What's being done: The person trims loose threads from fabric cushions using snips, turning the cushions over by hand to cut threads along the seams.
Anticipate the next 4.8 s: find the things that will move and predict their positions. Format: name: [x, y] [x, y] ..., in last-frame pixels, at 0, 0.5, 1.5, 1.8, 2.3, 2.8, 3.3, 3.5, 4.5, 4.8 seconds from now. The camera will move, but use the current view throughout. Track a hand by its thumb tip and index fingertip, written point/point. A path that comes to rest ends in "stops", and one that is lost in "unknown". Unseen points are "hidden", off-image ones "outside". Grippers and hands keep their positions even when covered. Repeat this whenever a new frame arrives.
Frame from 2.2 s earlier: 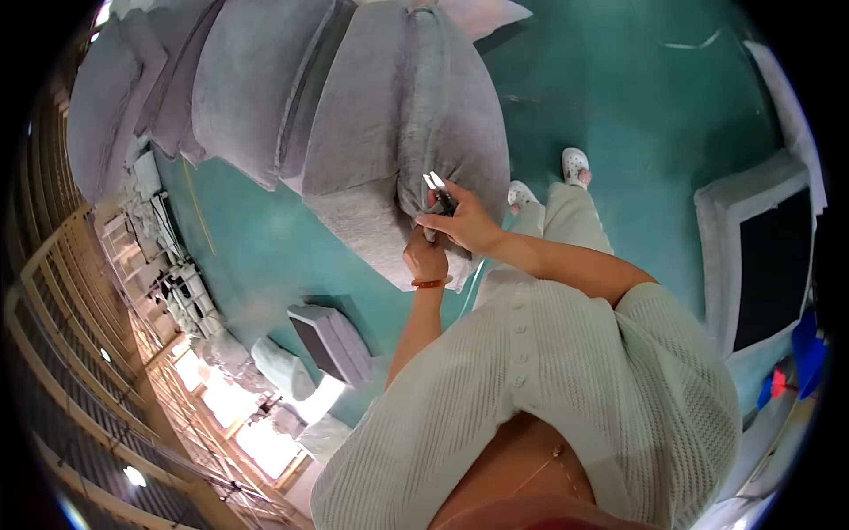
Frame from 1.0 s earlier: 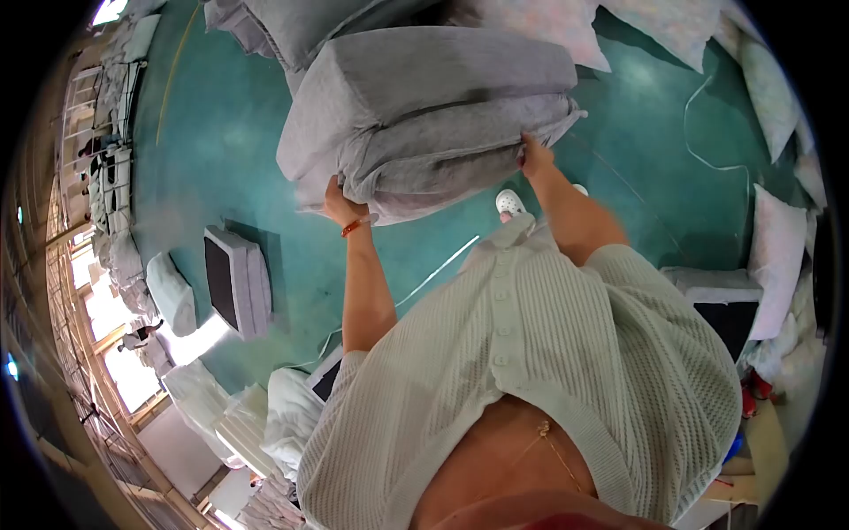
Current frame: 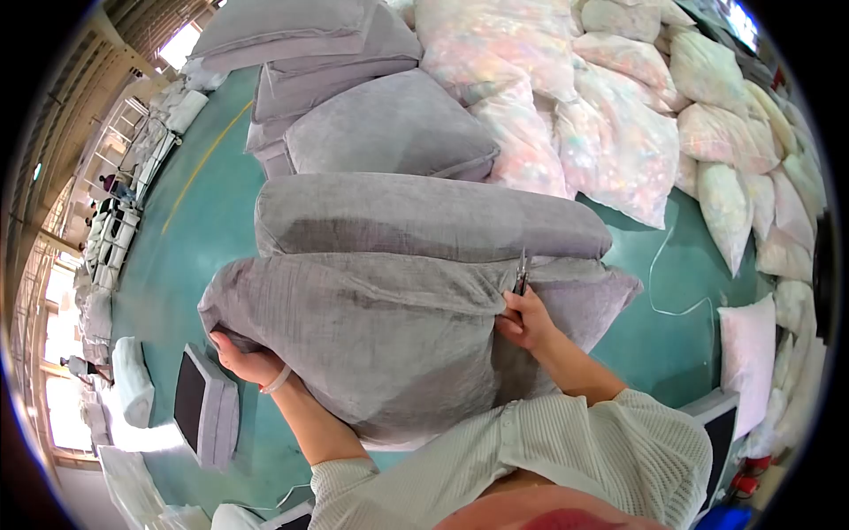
metal thread snips: [521, 276] outside [409, 117] [407, 141] [291, 363] [248, 497] outside outside outside outside
grey double-layer cushion: [411, 298] [363, 111] [385, 122] [385, 122] [385, 122] hidden hidden hidden hidden hidden
left hand: [211, 335]/[221, 311] outside [528, 441]/[530, 448] [531, 473]/[532, 475] [381, 520]/[386, 518] outside outside outside outside outside
right hand: [502, 294]/[507, 289] outside [400, 127]/[402, 133] [399, 152]/[404, 152] [368, 315]/[371, 317] [255, 502]/[257, 501] outside outside outside outside

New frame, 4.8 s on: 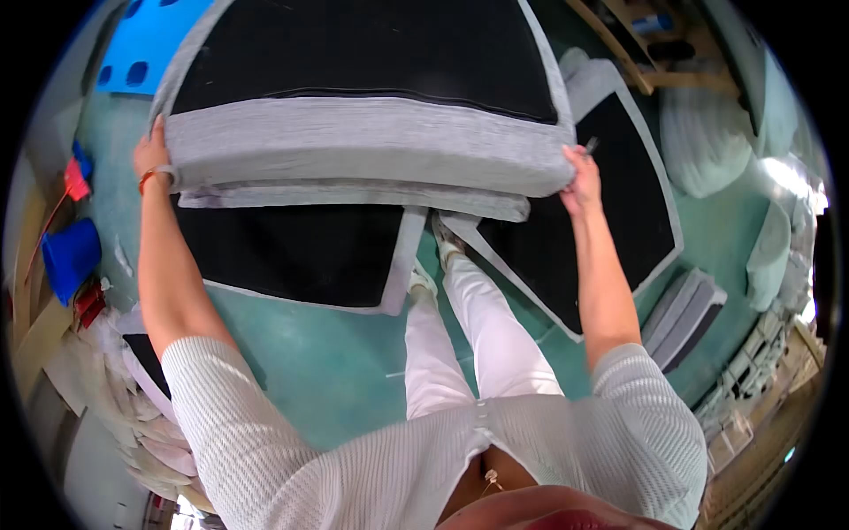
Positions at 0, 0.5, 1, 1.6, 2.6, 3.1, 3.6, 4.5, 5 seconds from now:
metal thread snips: [589, 148] [545, 265] [504, 345] [573, 172] [668, 112] hidden hidden outside outside
grey cushion with black underside: [365, 113] [378, 182] [384, 149] [382, 171] [377, 139] [367, 148] [368, 153] [227, 479] [181, 498]
left hand: [159, 117]/[153, 134] [231, 340]/[223, 341] [312, 295]/[270, 288] [309, 301]/[270, 296] [310, 302]/[270, 295] [308, 302]/[269, 297] [309, 301]/[268, 297] [231, 500]/[214, 470] outside/[183, 523]
right hand: [567, 149]/[571, 152] [540, 382]/[551, 380] [497, 352]/[505, 347] [562, 179]/[574, 173] [652, 103]/[657, 105] [595, 71]/[555, 81] [587, 86]/[564, 89] outside outside

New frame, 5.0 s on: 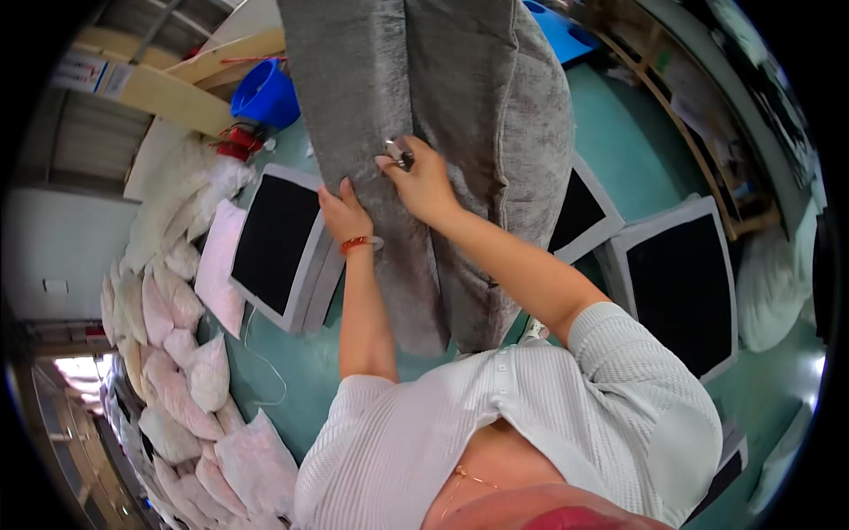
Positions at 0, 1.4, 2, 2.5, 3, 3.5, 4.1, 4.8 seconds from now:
metal thread snips: [399, 155] [413, 139] [410, 349] [487, 176] [478, 93] [465, 77] [389, 404] [393, 524]
grey cushion with black underside: [431, 146] [367, 227] [352, 281] [368, 279] [369, 291] [383, 303] [379, 391] [386, 458]
left hand: [347, 177]/[326, 181] [305, 264]/[292, 262] [263, 303]/[182, 309] [270, 383]/[217, 389] [291, 425]/[251, 429] [301, 428]/[267, 432] [355, 448]/[335, 455] [368, 510]/[352, 518]
right hand: [382, 161]/[393, 154] [381, 157]/[392, 130] [390, 365]/[390, 344] [461, 195]/[465, 195] [448, 105]/[466, 101] [451, 93]/[455, 77] [400, 409]/[389, 404] [401, 527]/[393, 524]

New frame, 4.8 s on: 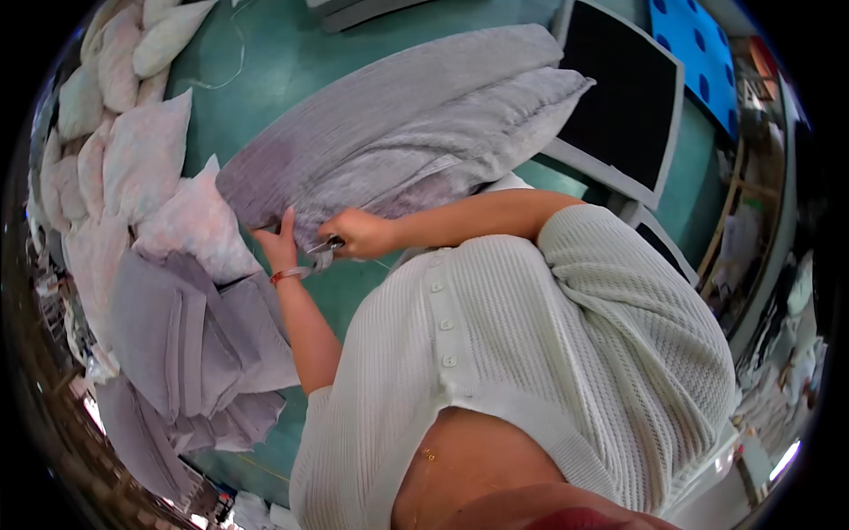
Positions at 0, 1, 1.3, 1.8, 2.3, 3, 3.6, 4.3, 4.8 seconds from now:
metal thread snips: [328, 245] [539, 141] [535, 142] [524, 116] [411, 124] [342, 129] [253, 101] [240, 100] [244, 89]
grey cushion with black underside: [398, 139] [415, 154] [422, 143] [437, 87] [312, 168] [265, 222] [231, 172] [226, 170] [238, 180]
left hand: [290, 208]/[250, 214] [483, 159]/[478, 136] [533, 157]/[532, 139] [441, 151]/[423, 136] [240, 287]/[229, 294] [216, 315]/[206, 316] [194, 291]/[192, 300] [171, 277]/[176, 286] [168, 281]/[172, 286]
right hand: [336, 258]/[327, 246] [520, 130]/[518, 138] [516, 137]/[518, 140] [510, 108]/[511, 116] [392, 115]/[397, 131] [328, 127]/[340, 128] [243, 114]/[251, 112] [237, 113]/[244, 110] [240, 104]/[251, 100]

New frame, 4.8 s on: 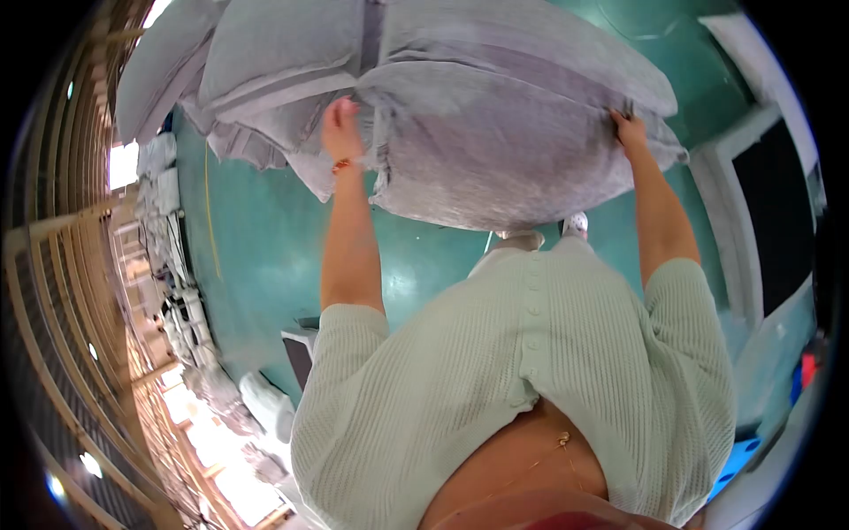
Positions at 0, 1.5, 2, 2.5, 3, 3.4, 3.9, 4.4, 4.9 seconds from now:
metal thread snips: [627, 113] [619, 219] [485, 104] [241, 17] [115, 30] [265, 1] [242, 24] [237, 29] [214, 71]
grey cushion with black underside: [511, 119] [476, 121] [525, 101] outside [157, 63] [207, 51] [191, 50] [191, 65] [177, 71]
left hand: [350, 102]/[345, 99] [432, 114]/[434, 123] [567, 48]/[540, 75] unknown
right hand: [609, 108]/[614, 121] [617, 204]/[615, 210] [645, 227]/[625, 233] [619, 67]/[601, 62] unknown

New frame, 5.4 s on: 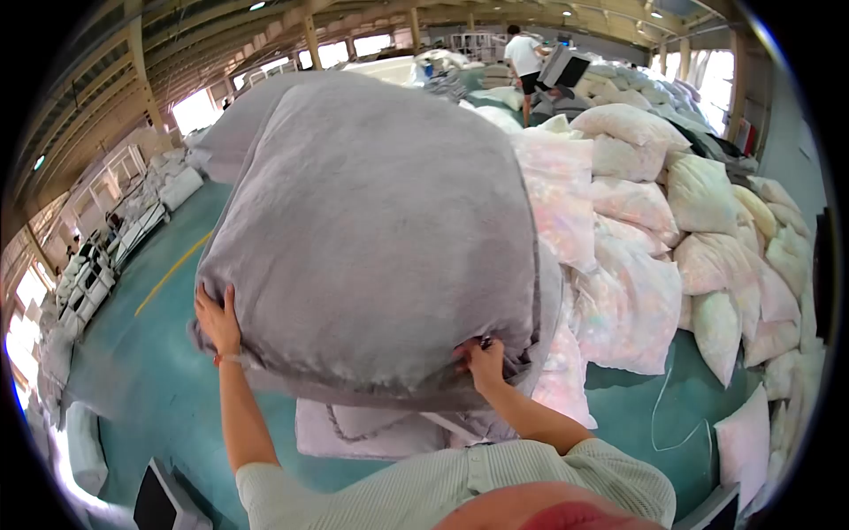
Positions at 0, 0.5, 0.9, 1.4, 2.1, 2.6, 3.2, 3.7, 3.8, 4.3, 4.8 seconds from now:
metal thread snips: [484, 343] [494, 345] hidden hidden [440, 284] [571, 337] [544, 400] [503, 346] [513, 379] [488, 451] [403, 487]
grey cushion with black underside: [371, 238] [400, 235] [411, 186] [379, 175] [389, 195] [411, 207] [438, 283] [428, 301] [417, 295] stops
left hand: [228, 287]/[202, 283] [295, 183]/[270, 192] [304, 57]/[288, 64] [327, 168]/[316, 150] unknown
right hand: [467, 340]/[463, 342] [475, 350]/[475, 352] [456, 338]/[455, 338] [373, 261]/[377, 267] [420, 287]/[418, 286] [554, 337]/[545, 332] [532, 412]/[524, 411] [492, 347]/[489, 352] [497, 381]/[495, 382] [491, 462]/[492, 458] [415, 494]/[414, 490]

